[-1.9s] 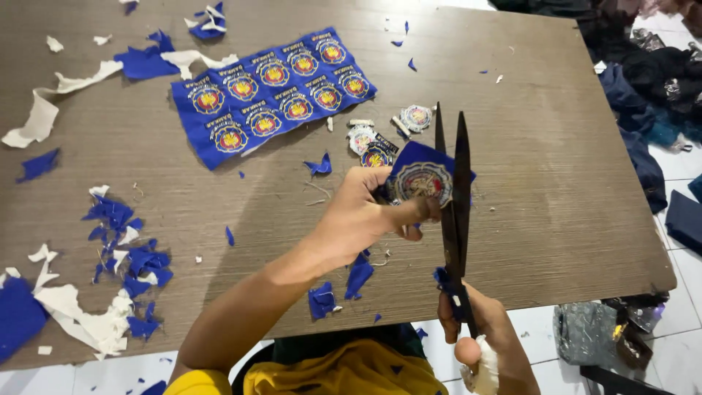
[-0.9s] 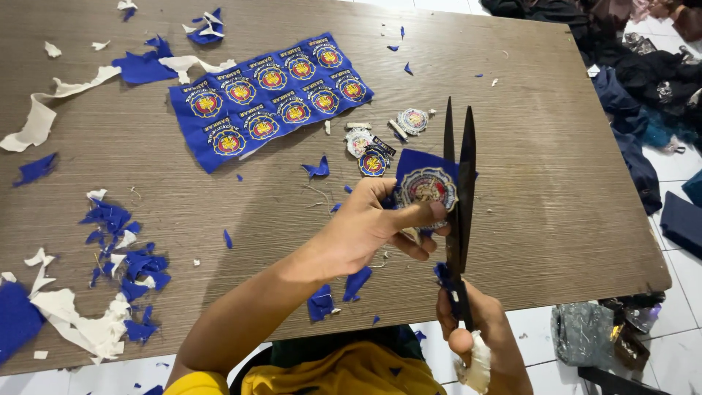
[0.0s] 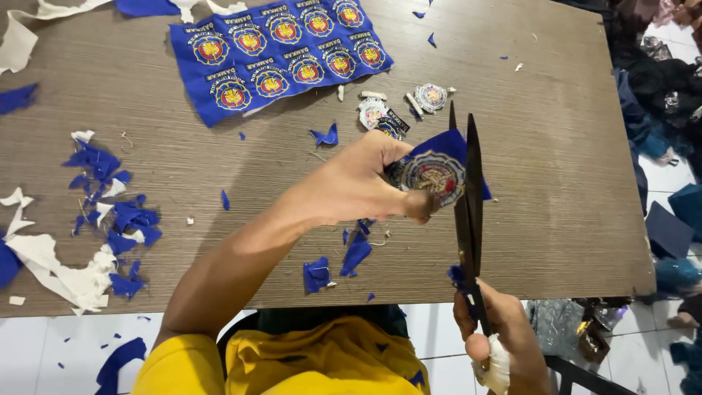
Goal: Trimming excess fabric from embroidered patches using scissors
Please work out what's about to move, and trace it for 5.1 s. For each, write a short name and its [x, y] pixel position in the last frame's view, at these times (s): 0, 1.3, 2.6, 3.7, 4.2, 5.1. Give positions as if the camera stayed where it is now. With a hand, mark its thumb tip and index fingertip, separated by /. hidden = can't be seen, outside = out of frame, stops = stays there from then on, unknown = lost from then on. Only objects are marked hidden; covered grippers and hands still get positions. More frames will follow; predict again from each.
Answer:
embroidered patch with blue fabric edge: [433, 176] [449, 178] [444, 188] [438, 197] [440, 194] [451, 197]
left hand: [430, 204]/[428, 207] [469, 188]/[452, 207] [462, 199]/[438, 217] [455, 208]/[433, 217] [458, 203]/[429, 216] [479, 203]/[460, 222]
right hand: [486, 344]/[473, 330] [472, 329]/[444, 316] [477, 341]/[455, 322] [474, 339]/[444, 283] [475, 344]/[440, 322] [471, 339]/[439, 309]

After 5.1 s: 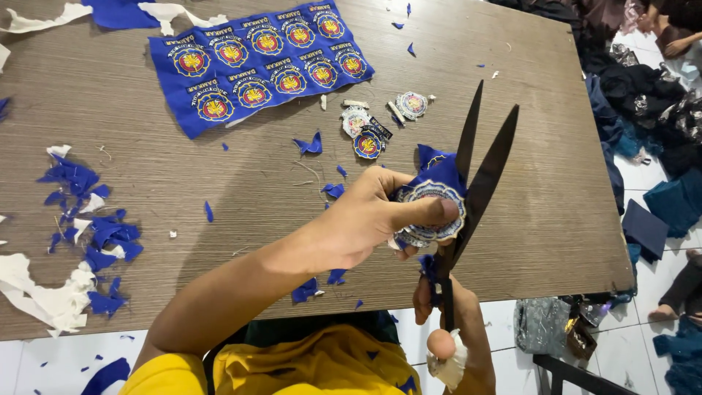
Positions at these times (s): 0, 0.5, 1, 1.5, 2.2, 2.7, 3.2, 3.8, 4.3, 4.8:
large black scissors: [452, 241] [460, 245] [439, 265] [422, 261] [424, 240] [426, 232] [430, 228] [438, 227] [440, 228] [437, 243]
embroidered patch with blue fabric edge: [431, 204] [427, 187] [410, 166] [394, 125] [390, 156] [395, 161] [410, 166] [414, 172] [414, 174] [408, 184]
left hand: [457, 209]/[441, 228] [441, 198]/[444, 182] [416, 180]/[397, 129] [415, 149]/[401, 134] [400, 185]/[396, 169] [414, 187]/[403, 172] [428, 187]/[415, 181] [439, 193]/[421, 187] [440, 194]/[423, 188] [420, 212]/[411, 193]
right hand: [454, 342]/[425, 313] [455, 328]/[426, 304] [458, 346]/[410, 321] [462, 354]/[407, 325] [463, 346]/[395, 301] [457, 342]/[412, 319] [449, 332]/[408, 312] [452, 333]/[407, 313] [453, 334]/[420, 319] [453, 339]/[432, 321]

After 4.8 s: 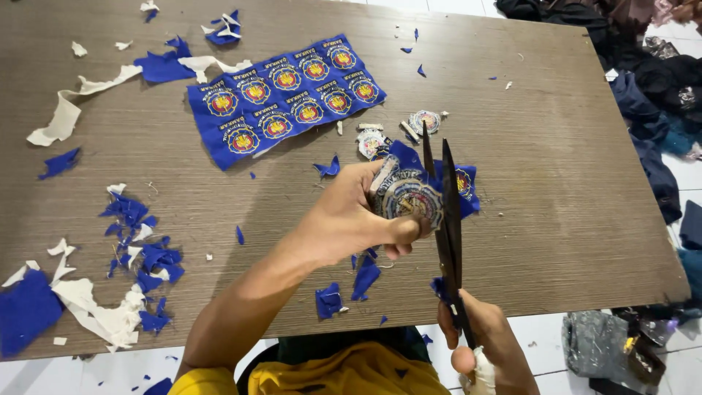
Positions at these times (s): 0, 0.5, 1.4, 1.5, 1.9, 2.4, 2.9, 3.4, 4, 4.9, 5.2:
large black scissors: [450, 255] [449, 257] [451, 245] [452, 252] [440, 264] [442, 263] [442, 257] [448, 250] [458, 248] [469, 241] [454, 250]
embroidered patch with blue fabric edge: [410, 200] [409, 202] [423, 206] [420, 211] [403, 221] [403, 221] [404, 220] [418, 216] [431, 221] [431, 200] [402, 162]
left hand: [422, 225]/[415, 208] [424, 215]/[418, 214] [443, 212]/[427, 224] [436, 219]/[420, 228] [409, 233]/[404, 242] [415, 232]/[392, 239] [417, 233]/[400, 241] [437, 224]/[415, 231] [452, 227]/[411, 231] [451, 213]/[439, 199] [418, 167]/[406, 162]
right hand: [468, 349]/[451, 334] [470, 356]/[434, 325] [460, 343]/[428, 292] [463, 346]/[437, 331] [454, 365]/[414, 298] [460, 360]/[431, 298] [456, 359]/[432, 292] [455, 355]/[422, 299] [464, 351]/[439, 327] [455, 323]/[448, 319] [441, 324]/[436, 315]

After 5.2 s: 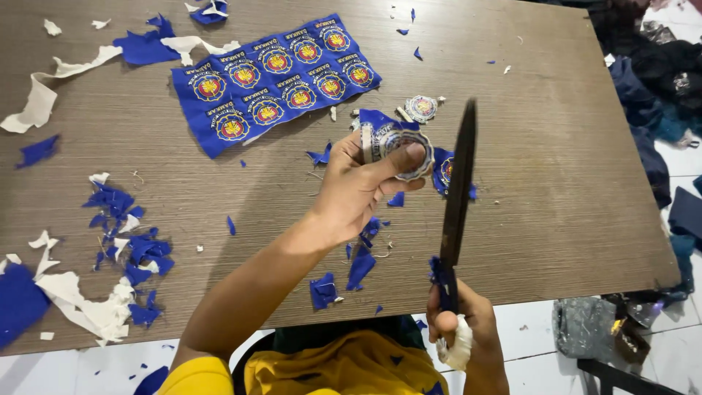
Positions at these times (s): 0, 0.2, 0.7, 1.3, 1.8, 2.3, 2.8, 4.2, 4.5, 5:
large black scissors: [451, 239] [442, 244] [429, 254] [433, 258] [444, 255] [444, 247] [443, 245] [454, 243] stops
embroidered patch with blue fabric edge: [399, 149] [404, 157] [390, 147] [390, 128] [420, 151] [420, 155] [418, 156] [426, 174] [426, 178] [425, 172]
left hand: [416, 154]/[404, 149] [427, 168]/[415, 161] [405, 147]/[398, 136] [407, 147]/[404, 141] [423, 177]/[409, 152] [427, 182]/[406, 168] [425, 182]/[407, 171] [441, 197]/[431, 199] [444, 197]/[432, 198] [439, 189]/[427, 206]
right hand: [437, 313]/[433, 303] [446, 324]/[429, 315] [425, 319]/[421, 315] [468, 351]/[414, 325] [489, 358]/[432, 330] [479, 353]/[428, 322] [477, 348]/[434, 326] [478, 342]/[432, 316] [468, 337]/[441, 324] [470, 338]/[446, 326]

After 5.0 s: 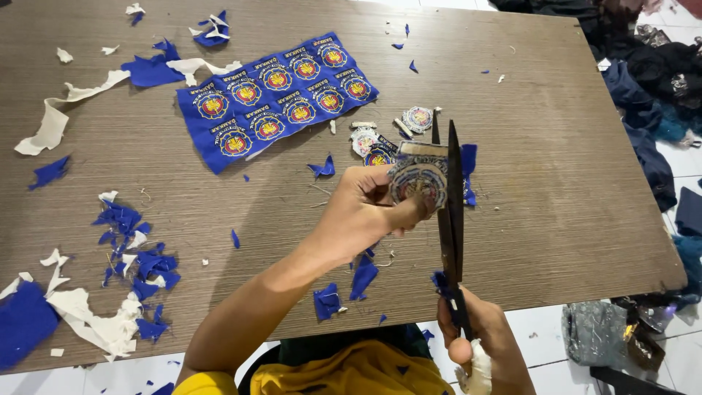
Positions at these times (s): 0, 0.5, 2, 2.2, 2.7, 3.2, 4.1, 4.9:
embroidered patch with blue fabric edge: [419, 182] [412, 185] [419, 195] [415, 191] [438, 211] [465, 221] [462, 221] [465, 229]
left hand: [433, 198]/[422, 215] [410, 210]/[397, 213] [428, 204]/[438, 198] [428, 203]/[429, 185] [429, 195]/[430, 190] [444, 217]/[392, 227] [440, 214]/[390, 228] [445, 216]/[402, 230]
right hand: [469, 343]/[447, 333] [449, 328]/[456, 340] [454, 344]/[447, 338] [448, 337]/[446, 336] [454, 350]/[438, 337] [451, 349]/[436, 337] [441, 335]/[438, 327] [461, 353]/[433, 320]

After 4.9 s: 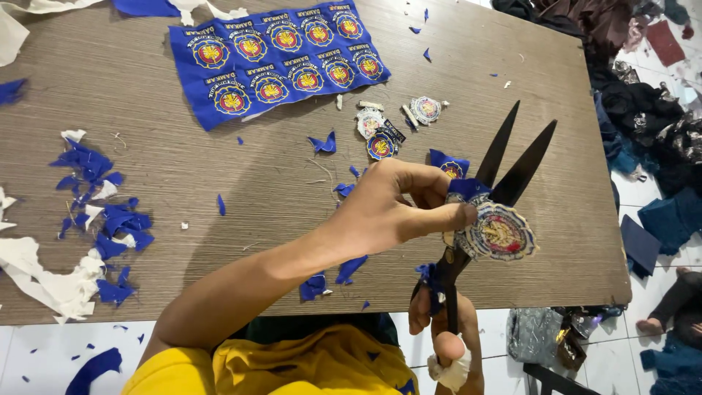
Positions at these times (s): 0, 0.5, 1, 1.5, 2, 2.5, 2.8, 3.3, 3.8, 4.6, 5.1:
large black scissors: [461, 246] [497, 230] [609, 234] [602, 222] [486, 255] [465, 270] [463, 271] [457, 267] [464, 258] [460, 251] [455, 246]
embroidered patch with blue fabric edge: [494, 228] [484, 216] [475, 236] [469, 213] [437, 187] [431, 211] [428, 212] [427, 209] [426, 206] [423, 201] [418, 195]
left hand: [473, 213]/[424, 221] [456, 212]/[471, 198] [449, 227]/[458, 228] [486, 232]/[484, 236] [458, 197]/[457, 186] [446, 223]/[441, 221] [442, 222]/[432, 226] [443, 218]/[439, 221] [442, 217]/[436, 220] [439, 208]/[434, 214] [438, 201]/[443, 203]
right hand: [460, 350]/[424, 313] [464, 305]/[443, 292] [489, 253]/[509, 264] [489, 236]/[504, 249] [520, 359]/[460, 316] [499, 360]/[466, 301] [489, 354]/[448, 321] [481, 361]/[476, 349] [493, 357]/[447, 294] [483, 345]/[429, 293] [462, 343]/[455, 330]

